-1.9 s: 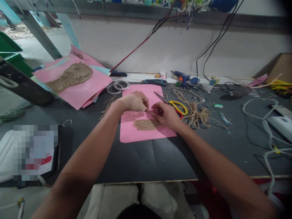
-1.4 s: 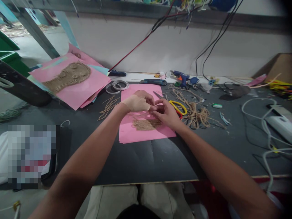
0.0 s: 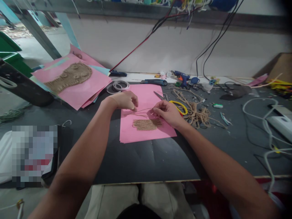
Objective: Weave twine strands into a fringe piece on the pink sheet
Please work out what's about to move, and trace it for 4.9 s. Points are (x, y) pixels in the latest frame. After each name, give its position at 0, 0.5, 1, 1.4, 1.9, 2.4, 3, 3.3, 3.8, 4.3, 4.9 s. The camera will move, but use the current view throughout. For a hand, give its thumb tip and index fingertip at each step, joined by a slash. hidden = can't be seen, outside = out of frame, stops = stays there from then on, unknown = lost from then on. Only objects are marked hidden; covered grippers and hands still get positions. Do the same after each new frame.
thin brown twine strand: (144, 109) (147, 112) (146, 112) (145, 112) (146, 113) (142, 116) (144, 118) stops
left hand: (136, 111)/(137, 108) (140, 116)/(139, 115) (138, 115)/(138, 115) (134, 111)/(137, 110) (140, 116)/(140, 115) (136, 116)/(136, 117) (135, 118)/(137, 117) stops
right hand: (152, 109)/(156, 109) (152, 110)/(155, 109) (152, 110)/(152, 108) (151, 112)/(151, 109) (152, 110)/(153, 110) (152, 114)/(152, 113) (152, 116)/(153, 115) (154, 118)/(155, 117) (158, 119)/(156, 119) (158, 120)/(154, 119) (158, 120)/(150, 120)

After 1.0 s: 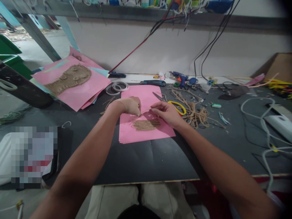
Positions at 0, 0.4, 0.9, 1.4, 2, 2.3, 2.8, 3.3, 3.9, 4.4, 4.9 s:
thin brown twine strand: (145, 113) (144, 113) (144, 113) (141, 117) (142, 119) (143, 119) (145, 119) (144, 119) (144, 120) (145, 120) (146, 120)
left hand: (137, 115)/(137, 115) (133, 112)/(136, 110) (138, 117)/(139, 116) (135, 117)/(135, 118) (134, 119)/(136, 118) (134, 119)/(136, 118) (134, 119)/(135, 118) (134, 119)/(136, 118) (135, 120)/(136, 119) (134, 120)/(140, 121) (139, 121)/(139, 120)
right hand: (151, 111)/(151, 108) (150, 112)/(150, 110) (150, 111)/(152, 111) (150, 114)/(151, 114) (151, 116)/(152, 115) (153, 118)/(153, 117) (156, 119)/(155, 119) (157, 120)/(152, 120) (156, 120)/(149, 121) (157, 120)/(150, 120) (157, 120)/(156, 119)

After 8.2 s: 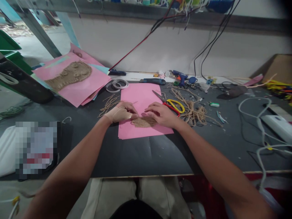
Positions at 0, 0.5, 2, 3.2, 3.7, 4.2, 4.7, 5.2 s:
thin brown twine strand: hidden (134, 101) (134, 101) (134, 101) (134, 101) (134, 101) (132, 104) (140, 110)
left hand: (138, 117)/(137, 116) (137, 116)/(137, 114) (134, 117)/(135, 118) (139, 115)/(136, 116) (138, 116)/(137, 115) (135, 112)/(135, 111) (128, 106)/(128, 107) (138, 109)/(139, 111)
right hand: (148, 115)/(144, 113) (148, 115)/(147, 113) (148, 115)/(146, 113) (148, 115)/(147, 113) (149, 115)/(147, 113) (153, 112)/(148, 113) (153, 111)/(149, 112) (148, 112)/(147, 105)

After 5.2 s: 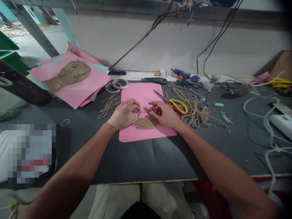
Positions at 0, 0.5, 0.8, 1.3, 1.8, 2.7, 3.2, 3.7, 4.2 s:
thin brown twine strand: (141, 111) (142, 114) (142, 115) (144, 117) stops
left hand: (139, 110)/(140, 112) (135, 111)/(136, 112) (136, 112)/(136, 112) (137, 116)/(138, 115) (138, 118)/(140, 120) (139, 117)/(140, 121) (140, 119)/(139, 119) (140, 120)/(140, 120) (141, 119)/(139, 118)
right hand: (149, 113)/(148, 105) (152, 113)/(153, 114) (153, 115)/(153, 114) (154, 117)/(152, 117) (156, 117)/(153, 117) (160, 118)/(152, 119) (154, 117)/(155, 118) (153, 117)/(154, 117) (149, 116)/(153, 116)

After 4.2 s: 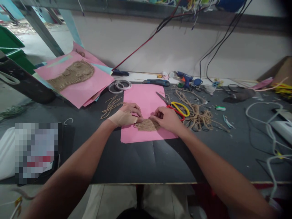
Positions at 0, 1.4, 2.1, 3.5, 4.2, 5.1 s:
thin brown twine strand: hidden hidden hidden (124, 103) (135, 105) (147, 113)
left hand: (143, 120)/(140, 119) (135, 118)/(138, 116) (135, 118)/(140, 120) (122, 105)/(123, 104) (133, 105)/(135, 105) (139, 114)/(140, 113)
right hand: (151, 117)/(155, 118) (160, 117)/(154, 117) (158, 118)/(149, 120) (157, 116)/(156, 115) (155, 112)/(153, 108) (156, 114)/(157, 114)

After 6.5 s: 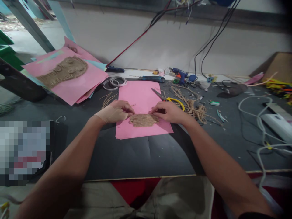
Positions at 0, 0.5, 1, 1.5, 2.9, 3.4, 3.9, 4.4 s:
left hand: (130, 114)/(134, 116) (127, 114)/(133, 115) (126, 114)/(134, 116) (125, 115)/(134, 116) (142, 117)/(144, 115) stops

